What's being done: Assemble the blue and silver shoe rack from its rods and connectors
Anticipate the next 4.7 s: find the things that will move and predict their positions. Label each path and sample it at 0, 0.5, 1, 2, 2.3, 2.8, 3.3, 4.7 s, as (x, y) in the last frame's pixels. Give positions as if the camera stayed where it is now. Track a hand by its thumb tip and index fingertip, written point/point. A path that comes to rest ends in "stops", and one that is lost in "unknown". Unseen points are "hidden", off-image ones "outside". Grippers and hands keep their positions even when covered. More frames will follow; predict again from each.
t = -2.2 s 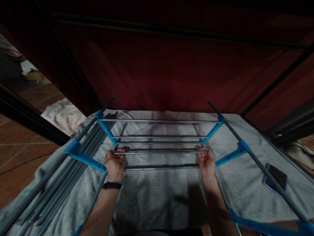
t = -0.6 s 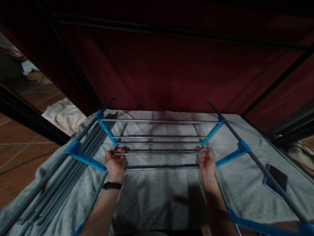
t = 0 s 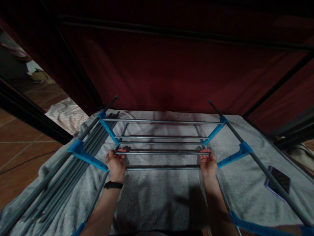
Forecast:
silver metal rod: (163, 153) (162, 152) (163, 152) (163, 153) (163, 153) (165, 152) (164, 152) (158, 147)
right hand: (210, 152)/(209, 152) (209, 151)/(209, 153) (210, 151)/(208, 152) (209, 152)/(209, 152) (210, 151)/(209, 152) (209, 152)/(209, 152) (210, 150)/(208, 153) (207, 138)/(208, 137)

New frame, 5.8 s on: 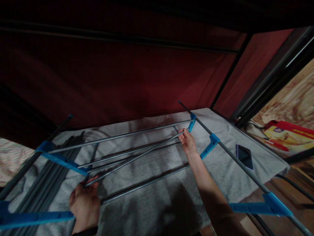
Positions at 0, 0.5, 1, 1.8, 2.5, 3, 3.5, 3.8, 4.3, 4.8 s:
silver metal rod: (139, 157) (139, 156) (136, 154) (140, 148) (140, 148) (140, 149) (144, 153) (147, 156) (148, 163) (153, 163)
right hand: (184, 129)/(185, 131) (185, 130)/(184, 130) (185, 130)/(184, 130) (185, 131)/(184, 131) (184, 131)/(185, 132) (184, 132)/(185, 132) (183, 134)/(185, 134) (186, 141)/(187, 140) unknown

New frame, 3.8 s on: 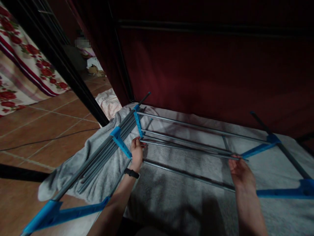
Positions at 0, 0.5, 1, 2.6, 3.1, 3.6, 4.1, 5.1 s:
silver metal rod: (189, 148) (188, 155) (190, 158) (190, 157) (189, 157) (189, 155) (184, 154) (180, 144)
left hand: (139, 139)/(140, 138) (145, 143)/(145, 139) (144, 149)/(147, 142) (141, 151)/(147, 141) (144, 144)/(147, 141) unknown

